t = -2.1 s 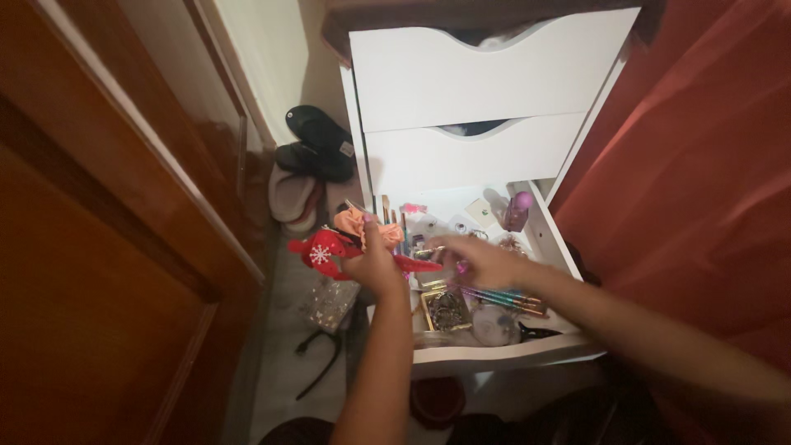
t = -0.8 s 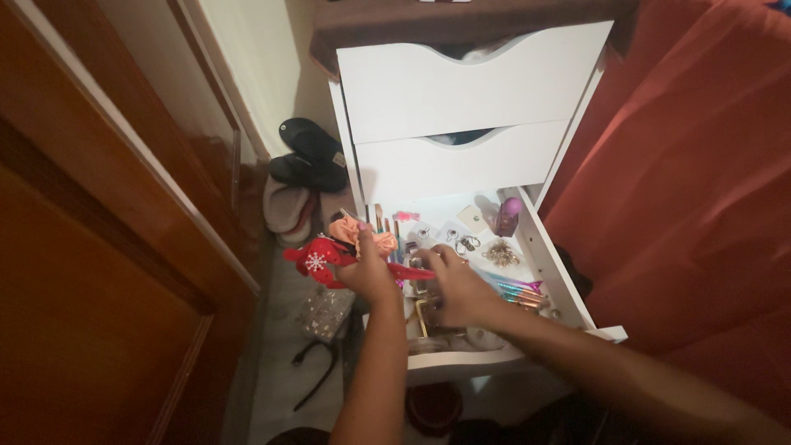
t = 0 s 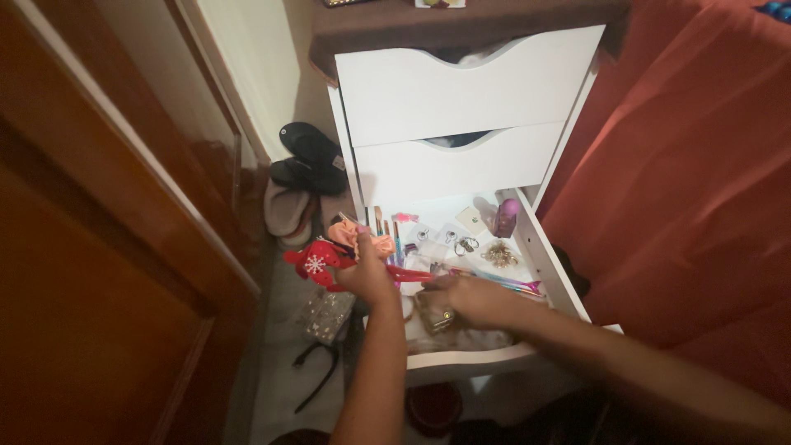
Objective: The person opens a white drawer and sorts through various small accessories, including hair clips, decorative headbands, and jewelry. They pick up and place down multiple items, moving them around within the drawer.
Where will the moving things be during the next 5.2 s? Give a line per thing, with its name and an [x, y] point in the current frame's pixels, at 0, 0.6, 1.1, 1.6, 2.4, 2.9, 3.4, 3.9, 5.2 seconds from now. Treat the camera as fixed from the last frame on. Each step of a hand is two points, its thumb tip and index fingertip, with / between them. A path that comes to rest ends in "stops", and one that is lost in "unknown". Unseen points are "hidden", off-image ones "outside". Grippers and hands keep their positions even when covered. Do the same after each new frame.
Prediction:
red reindeer headband bunched with peach bow: [336, 260] [333, 259] [338, 256] [385, 240] [395, 236] [392, 238] [389, 238] [387, 238] [375, 239]
black hair clip: [524, 335] [524, 335] [524, 335] [524, 335] [524, 335] [524, 335] [518, 335] [478, 345] [478, 345]
small clear plastic case: hidden hidden [554, 320] hidden hidden hidden hidden [524, 326] [494, 244]
left hand: [362, 232]/[355, 233] [359, 230]/[358, 235] [366, 230]/[364, 239] [405, 238]/[389, 244] [431, 232]/[411, 226] [426, 233]/[408, 229] [425, 232]/[415, 232] [424, 232]/[408, 229] [410, 233]/[396, 232]
right hand: [448, 321]/[419, 304] [443, 315]/[433, 306] [510, 308]/[511, 309] [491, 240]/[489, 233] [533, 300]/[533, 292] [542, 325]/[543, 322] [532, 333]/[538, 336] [510, 323]/[509, 333] [496, 253]/[487, 249]

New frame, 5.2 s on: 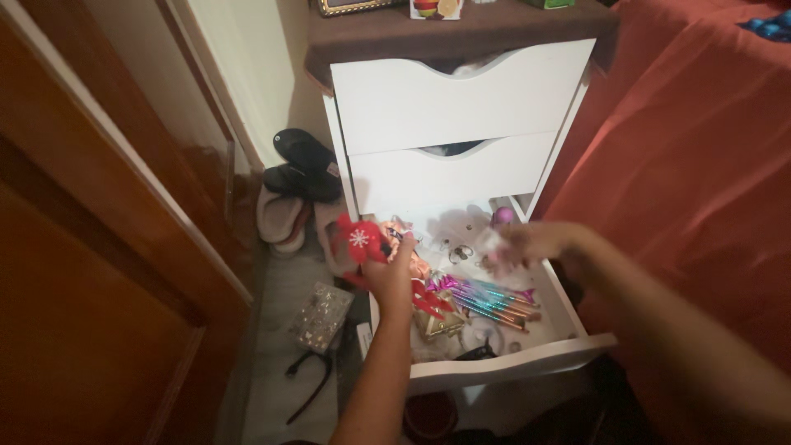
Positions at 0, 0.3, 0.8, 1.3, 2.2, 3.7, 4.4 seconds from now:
red reindeer headband bunched with peach bow: [373, 246] [348, 258] [367, 247] stops
small clear plastic case: [492, 251] [456, 229] [440, 216] [427, 214] [411, 209] stops
left hand: [408, 240]/[394, 238] [379, 235]/[393, 258] [391, 242]/[389, 243] [384, 240]/[387, 251] [390, 240]/[387, 243] [393, 246]/[393, 256] [388, 239]/[386, 245]
right hand: [493, 260]/[484, 256] [462, 226]/[463, 227] [441, 221]/[446, 216] [436, 211]/[440, 208] [449, 212]/[456, 204] [460, 245]/[464, 233] [435, 261]/[451, 261]

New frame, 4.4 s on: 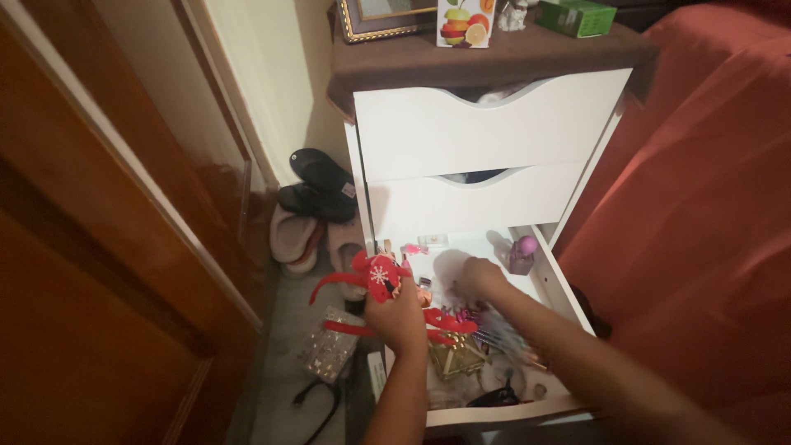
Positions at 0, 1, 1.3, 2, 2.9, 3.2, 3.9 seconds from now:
pale earring card in plastic sleeve: [457, 288] [459, 247] [461, 243] stops
cream jewelry card: hidden hidden hidden hidden [480, 251] [481, 252] [472, 283]
right hand: [452, 290]/[468, 290] [453, 250]/[463, 241] [458, 238]/[467, 234] [472, 305]/[473, 295] [478, 260]/[482, 259] [480, 247]/[482, 246] [481, 298]/[464, 293]

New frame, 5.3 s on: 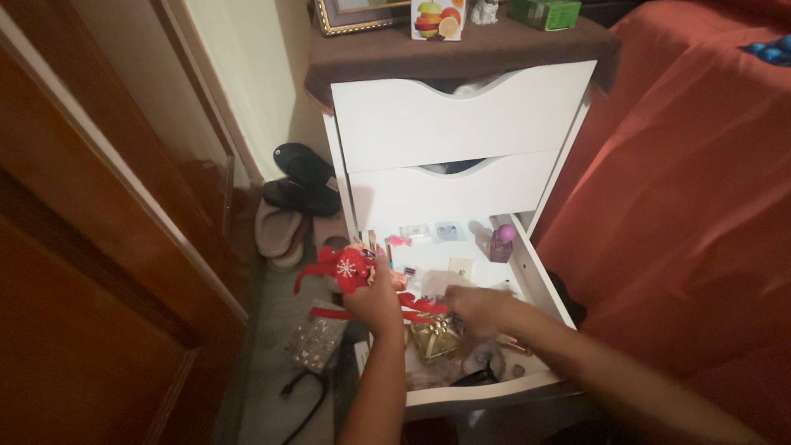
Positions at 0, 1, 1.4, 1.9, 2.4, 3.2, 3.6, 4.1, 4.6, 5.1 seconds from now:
gold trinket box: [434, 337] [437, 266] [467, 230] [483, 228] stops
white packet in clear plastic: [434, 283] [434, 283] [434, 283] [434, 283] [434, 283] [425, 247] [441, 245] [468, 261] [426, 243] [438, 233]
left hand: [379, 253]/[371, 258] [380, 257]/[379, 261] [384, 255]/[381, 258] [393, 262]/[388, 259] [390, 260]/[389, 261] [387, 257]/[386, 262] [386, 255]/[389, 262] [388, 256]/[389, 263] [387, 257]/[382, 259] [391, 257]/[391, 261]
right hand: [462, 361]/[438, 307] [442, 285]/[460, 271] [456, 232]/[477, 232] [480, 234]/[491, 231] [455, 253]/[458, 254] [433, 259]/[432, 256] [450, 242]/[451, 242] [487, 281]/[488, 276] [449, 253]/[444, 245] [448, 244]/[456, 247]

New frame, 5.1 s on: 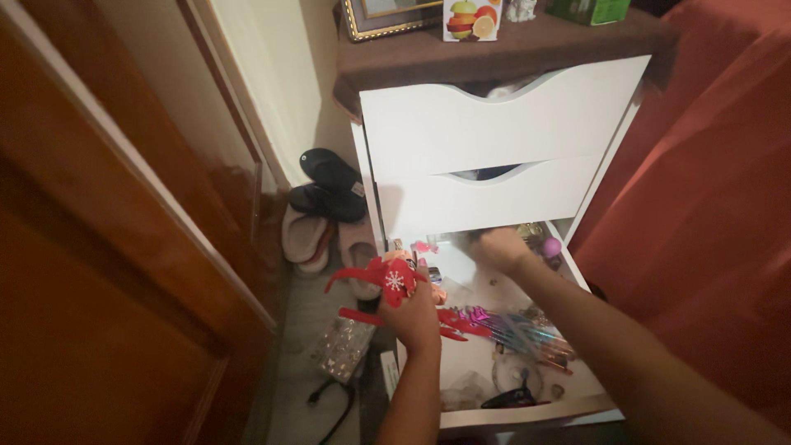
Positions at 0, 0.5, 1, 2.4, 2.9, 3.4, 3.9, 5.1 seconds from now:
red reindeer headband bunched with peach bow: [395, 283] [392, 280] [397, 277] [427, 279] [429, 284] [421, 284] [420, 283] [412, 282]
bunch of mermaid-tail makeup brushes: [520, 334] [520, 334] [520, 334] [520, 334] [514, 333] [539, 312] [572, 331] [590, 357]
clear zip bag with gold jewelry: [541, 312] [541, 312] [530, 323] [478, 252] [437, 244] [434, 243] stops
left hand: [423, 266]/[423, 270] [417, 267]/[416, 272] [424, 265]/[418, 269] [473, 280]/[458, 279] [436, 294]/[424, 290] [435, 280]/[429, 280] [440, 279]/[430, 270] [432, 278]/[423, 278]
right hand: [479, 250]/[489, 254] [487, 277]/[473, 276] [516, 337]/[528, 319] [514, 242]/[506, 241] [509, 352]/[523, 318] [525, 315]/[536, 313] [559, 314]/[562, 308] [536, 324]/[530, 324]

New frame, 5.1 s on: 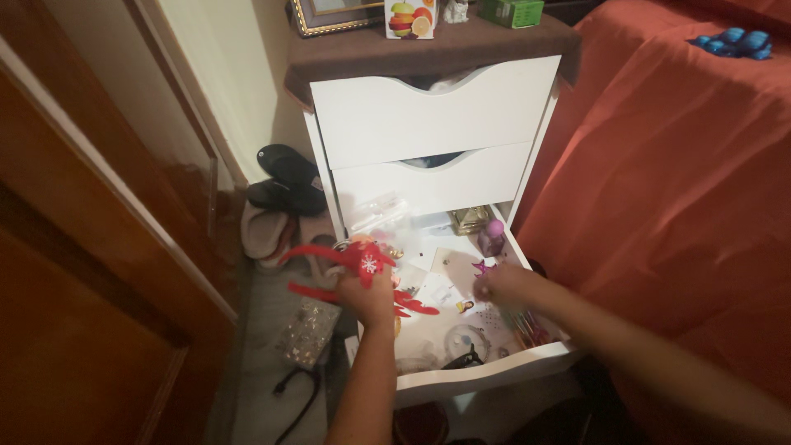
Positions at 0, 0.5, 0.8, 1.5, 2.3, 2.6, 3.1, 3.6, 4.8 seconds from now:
red reindeer headband bunched with peach bow: [367, 266] [360, 270] [351, 271] [349, 270] [322, 289] [328, 287] [324, 286] stops
clear zip bag with gold jewelry: [382, 226] [375, 226] [369, 227] [368, 225] [343, 233] [349, 232] [345, 234] [341, 235] [336, 230]
white card with yellow logo: [477, 310] [477, 310] [485, 304] [481, 278] [404, 232] [395, 233] stops
left hand: [386, 261]/[378, 261] [379, 256]/[374, 256] [370, 252]/[364, 260] [370, 250]/[366, 265] [341, 253]/[329, 275] [348, 249]/[328, 267] [345, 248]/[346, 263] [339, 252]/[336, 265] [338, 250]/[332, 265]
right hand: [483, 298]/[478, 299] [498, 331]/[481, 297] [492, 310]/[487, 291] [484, 263]/[477, 264] [421, 234]/[422, 245] [402, 248]/[404, 246] [405, 261]/[408, 260] [364, 279]/[380, 281] [519, 311]/[532, 302]

